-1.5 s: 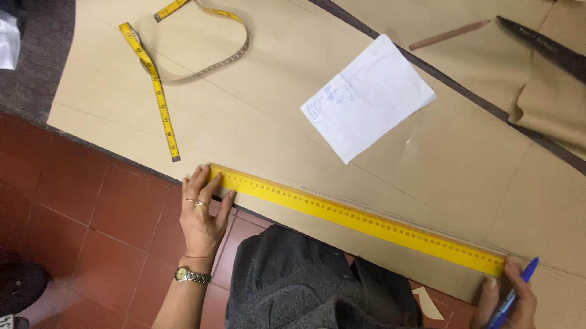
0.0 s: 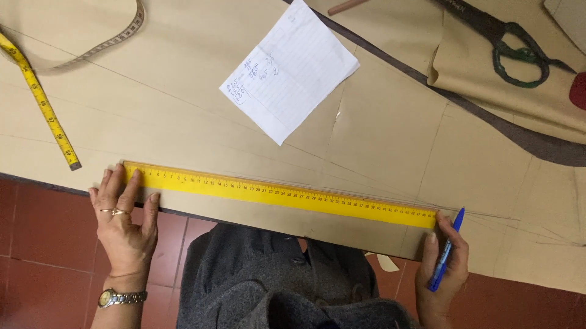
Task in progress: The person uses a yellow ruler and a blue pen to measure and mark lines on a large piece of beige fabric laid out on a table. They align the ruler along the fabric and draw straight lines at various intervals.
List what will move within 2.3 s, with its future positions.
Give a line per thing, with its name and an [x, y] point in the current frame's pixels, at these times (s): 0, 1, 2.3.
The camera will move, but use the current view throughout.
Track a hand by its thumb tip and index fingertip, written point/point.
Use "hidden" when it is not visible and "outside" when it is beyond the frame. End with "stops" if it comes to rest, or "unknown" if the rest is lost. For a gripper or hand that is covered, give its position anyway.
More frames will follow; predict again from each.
yellow ruler: [279, 196] [259, 193] [214, 190]
blue pen: [447, 249] [425, 251] [378, 246]
left hand: [154, 193]/[138, 174] [124, 189]/[109, 168] [65, 174]/[57, 178]
right hand: [433, 237]/[442, 223] [412, 239]/[417, 228] [373, 232]/[378, 222]

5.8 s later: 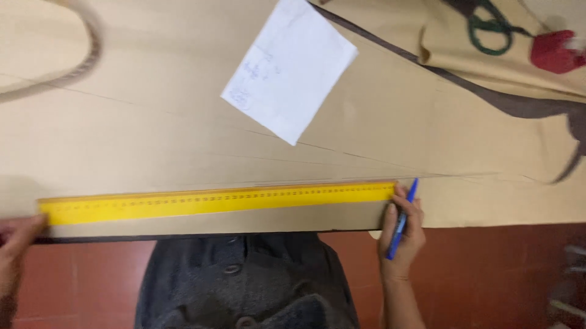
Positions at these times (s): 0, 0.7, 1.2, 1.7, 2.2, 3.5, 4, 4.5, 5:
yellow ruler: [218, 200] [245, 201] [243, 202] [238, 203] [236, 201] [213, 203] [214, 203] [215, 203] [225, 201]
blue pen: [402, 219] [401, 219] [400, 220] [401, 220] [400, 219] [402, 218] [404, 219] [401, 219] [338, 205]
right hand: [394, 206]/[392, 200] [392, 207]/[392, 202] [391, 209]/[393, 201] [391, 208]/[392, 202] [391, 207]/[392, 201] [393, 206]/[392, 200] [393, 207]/[393, 200] [392, 207]/[391, 200] [317, 196]/[307, 183]

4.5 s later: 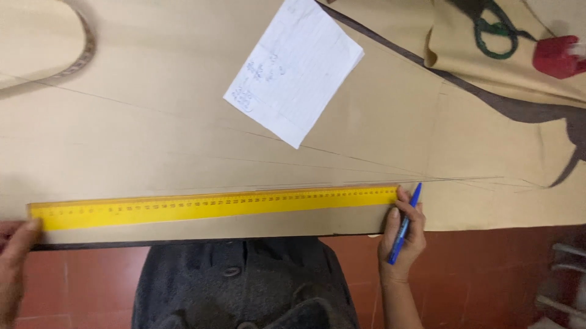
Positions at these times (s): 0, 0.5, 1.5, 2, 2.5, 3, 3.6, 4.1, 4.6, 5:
yellow ruler: [214, 205] [226, 205] [228, 204] [227, 205] [229, 211] [240, 209] [213, 207] [246, 202] [173, 218] [57, 217]
blue pen: [405, 224] [343, 211] [307, 189] [249, 187] [40, 195] [34, 199] [358, 166] [423, 189] [371, 209] [292, 203]
left hand: [35, 220]/[41, 229] [143, 255]/[119, 223] [188, 273]/[168, 214] [188, 272]/[168, 214] [192, 275]/[171, 216] [190, 272]/[174, 215] [132, 249]/[108, 218] [32, 236]/[31, 230] outside outside
right hand: [395, 211]/[395, 204] [321, 202]/[311, 187] [282, 191]/[276, 190] [220, 194]/[216, 195] [6, 214]/[10, 209] outside [341, 180]/[340, 177] [403, 189]/[416, 194] [352, 210]/[355, 213] [278, 214]/[278, 225]

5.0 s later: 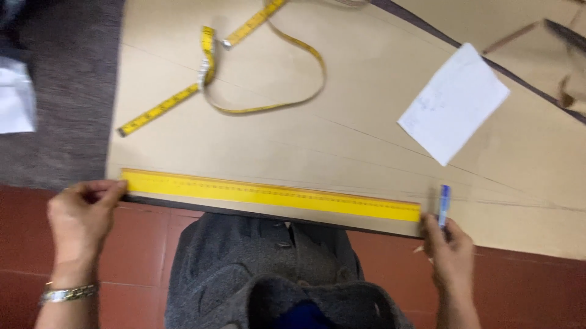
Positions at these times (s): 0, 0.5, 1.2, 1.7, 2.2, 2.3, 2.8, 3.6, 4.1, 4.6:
yellow ruler: [271, 196] [282, 198] [239, 192] [229, 190] [229, 190] [236, 190] [242, 192] [243, 192] [231, 191] [237, 190]
blue pen: [443, 208] [453, 246] [415, 239] [414, 236] [412, 236] [412, 237] [410, 236] [410, 237] [413, 235] [415, 236]
left hand: [124, 183]/[116, 186] [121, 185]/[117, 188] [99, 177]/[92, 185] unknown
right hand: [429, 217]/[426, 226] [450, 228]/[449, 217] [408, 224]/[405, 215] [406, 222]/[404, 213] [404, 222]/[401, 213] [406, 223]/[403, 216] [403, 223]/[402, 216] [403, 223]/[403, 216] [406, 222]/[404, 212] [409, 221]/[406, 214]

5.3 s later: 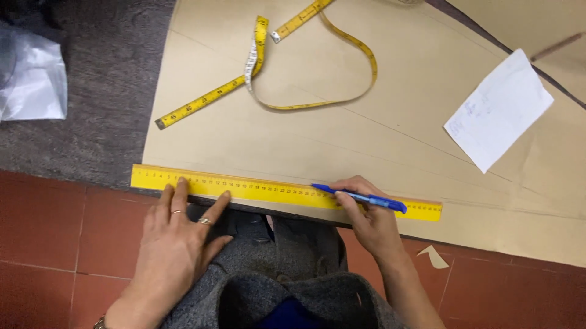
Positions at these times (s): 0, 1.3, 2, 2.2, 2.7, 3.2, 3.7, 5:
yellow ruler: [286, 193] [311, 194] [276, 197] [284, 204] [379, 138] outside outside outside
blue pen: [359, 197] [183, 153] [444, 215] [385, 228] [447, 232] outside outside outside
white note paper: [498, 111] [498, 111] [498, 111] [498, 111] [498, 111] [498, 111] [498, 111] [464, 20]
left hand: [230, 238]/[227, 192] [245, 230]/[237, 185] [225, 209]/[221, 180] [223, 209]/[214, 201] [52, 309]/[41, 290] unknown
right hand: [339, 192]/[330, 189] [154, 163]/[156, 161] [416, 204]/[409, 196] [358, 232]/[361, 209] [416, 224]/[436, 210] outside outside outside

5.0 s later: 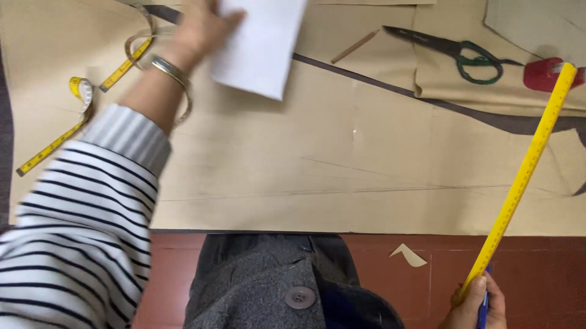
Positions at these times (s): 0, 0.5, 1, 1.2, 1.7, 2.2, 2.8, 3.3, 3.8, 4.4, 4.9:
yellow ruler: [513, 196] [421, 136] [201, 175] [105, 217] [179, 286] [192, 294] [196, 293] [195, 296] [195, 295] [198, 288] [200, 287]
blue pen: [483, 302] [428, 250] [300, 199] [281, 203] [277, 130] [260, 138] stops
white note paper: [260, 44] [181, 43] [173, 41] stops
left hand: [241, 15]/[227, 15] [154, 36]/[139, 30] [219, 183]/[213, 168] [106, 214]/[115, 208] [187, 253]/[179, 241] [209, 256]/[194, 240] [210, 258]/[196, 240] stops
right hand: [486, 280]/[482, 276] [420, 233]/[424, 223] [283, 202]/[278, 186] [268, 209]/[258, 198] [265, 130]/[257, 127] [241, 146]/[241, 142] stops

